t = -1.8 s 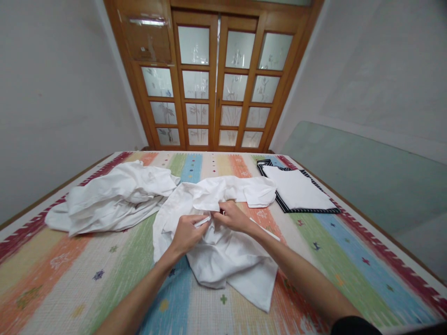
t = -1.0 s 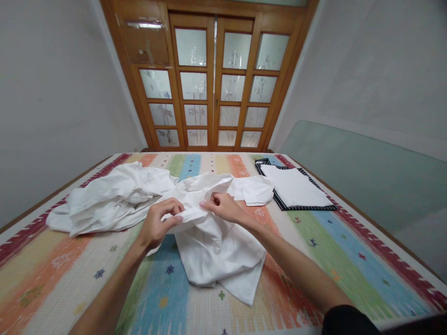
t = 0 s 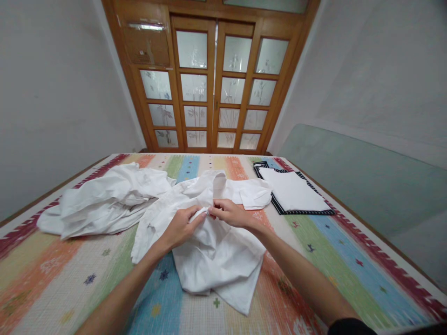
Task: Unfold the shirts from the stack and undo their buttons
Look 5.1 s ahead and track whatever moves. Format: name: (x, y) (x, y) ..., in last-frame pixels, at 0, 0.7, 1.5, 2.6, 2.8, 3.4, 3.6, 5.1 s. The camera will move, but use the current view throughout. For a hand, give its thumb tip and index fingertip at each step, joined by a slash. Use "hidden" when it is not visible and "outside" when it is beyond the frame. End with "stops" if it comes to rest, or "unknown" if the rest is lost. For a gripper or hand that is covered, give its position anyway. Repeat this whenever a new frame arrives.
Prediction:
left hand: (206, 214)/(211, 216) (205, 214)/(209, 219) (188, 220)/(188, 228) (219, 216)/(215, 225) (218, 218)/(219, 223) (214, 222)/(209, 234) (214, 223)/(210, 234) (217, 222)/(216, 225)
right hand: (206, 211)/(213, 217) (211, 211)/(213, 214) (212, 208)/(219, 215) (218, 213)/(224, 217) (217, 215)/(223, 221) (216, 218)/(221, 222) (215, 222)/(221, 226) (213, 215)/(216, 218)

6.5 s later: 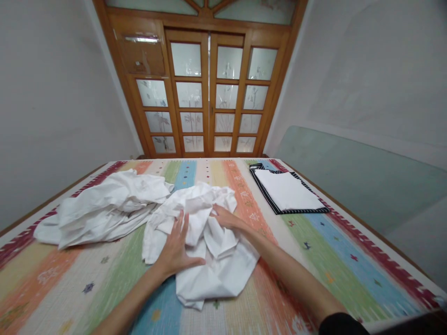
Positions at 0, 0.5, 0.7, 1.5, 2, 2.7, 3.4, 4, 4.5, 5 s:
white button-up shirt: (203, 237) (168, 224) (154, 219) (95, 196) stops
white button-up shirt: (289, 191) (289, 191) (289, 191) (286, 188) (279, 185) (219, 243) (199, 150) (189, 215) (211, 234) (214, 229)
right hand: (206, 218)/(208, 216) (248, 190)/(245, 188) (268, 190)/(273, 187) (270, 196)/(274, 196) (278, 167)/(278, 170) (198, 228)/(207, 224) (224, 130)/(213, 121) (233, 209)/(229, 211) (259, 182)/(255, 181) (195, 256)/(196, 255)

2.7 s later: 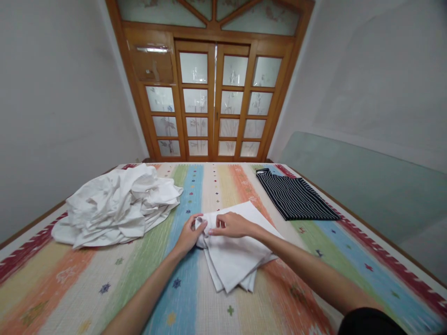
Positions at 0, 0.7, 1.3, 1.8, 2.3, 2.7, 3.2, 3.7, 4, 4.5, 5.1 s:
white button-up shirt: (234, 247) (219, 156) (200, 218) (222, 238) (224, 233) (227, 234) (230, 227) (232, 225) (231, 228) (236, 246) (236, 241)
left hand: (207, 222)/(204, 216) (195, 139)/(201, 139) (182, 253)/(190, 251) (160, 260)/(172, 258) (187, 260)/(183, 238) (192, 251)/(180, 226) (211, 244)/(198, 235) (213, 247)/(205, 238) (213, 251)/(209, 238) (197, 249)/(191, 239) (215, 257)/(217, 263)
right hand: (211, 232)/(218, 228) (240, 137)/(230, 128) (244, 214)/(240, 216) (269, 187)/(265, 186) (208, 260)/(208, 259) (217, 223)/(221, 221) (213, 240)/(218, 245) (216, 247)/(221, 251) (218, 253)/(222, 257) (234, 215)/(234, 225) (217, 251)/(223, 262)

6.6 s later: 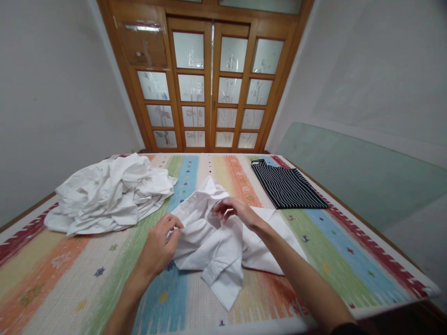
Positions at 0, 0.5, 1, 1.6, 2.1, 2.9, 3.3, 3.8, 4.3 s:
white button-up shirt: (223, 238) (222, 242) (221, 244) (222, 248) (216, 221) (209, 227) stops
left hand: (180, 229)/(184, 232) (190, 235)/(197, 234) (201, 228)/(206, 227) (203, 224)/(207, 225) (176, 212)/(179, 212) (187, 220)/(191, 225) (203, 219)/(206, 222) (201, 222)/(205, 223) (199, 222)/(203, 221)
right hand: (222, 200)/(221, 213) (204, 206)/(207, 217) (202, 224)/(207, 228) (204, 225)/(209, 232) (234, 177)/(232, 186) (201, 212)/(206, 219) (204, 216)/(209, 223) (201, 222)/(208, 233) (202, 222)/(208, 232)

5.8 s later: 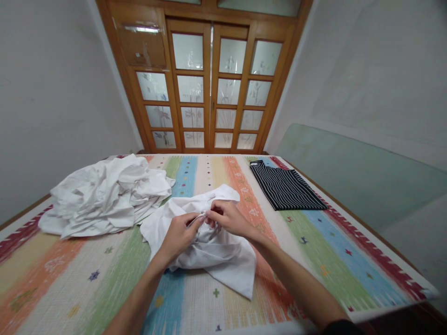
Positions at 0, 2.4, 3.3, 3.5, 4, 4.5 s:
white button-up shirt: (204, 238) (88, 154) (107, 187) stops
black striped shirt: (286, 188) (286, 188) (241, 235) (224, 252) (220, 247) (201, 177)
left hand: (206, 218)/(210, 221) (124, 173)/(98, 170) (168, 202)/(168, 195) (181, 203)/(183, 194) (180, 194)/(181, 195) (132, 155)/(136, 158)
right hand: (206, 214)/(211, 220) (265, 197)/(270, 194) (229, 239)/(229, 246) (233, 216)/(229, 216) (224, 221)/(220, 214) (289, 166)/(286, 162)

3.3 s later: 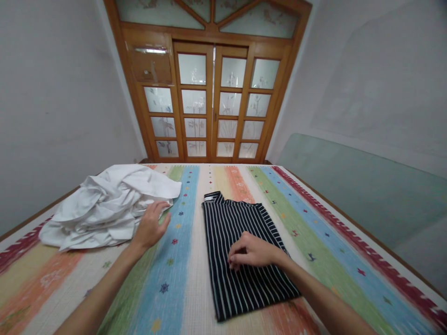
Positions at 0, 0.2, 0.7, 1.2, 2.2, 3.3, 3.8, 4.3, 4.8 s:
black striped shirt: (244, 253) (227, 270) (223, 266) (204, 189) (206, 220) (199, 224) (206, 227) stops
left hand: (169, 213)/(170, 206) (183, 214)/(185, 205) (182, 206)/(182, 206) (137, 167)/(140, 170) (180, 210)/(183, 205) (172, 222)/(173, 226) (174, 239)/(187, 234) (177, 248)/(177, 260) (196, 236)/(199, 235)
right hand: (232, 254)/(231, 262) (235, 229)/(231, 229) (226, 234)/(222, 226) (292, 177)/(288, 173) (194, 222)/(200, 229) (226, 196)/(228, 200) (196, 229)/(200, 228) (194, 226)/(201, 230) (194, 229)/(204, 234)

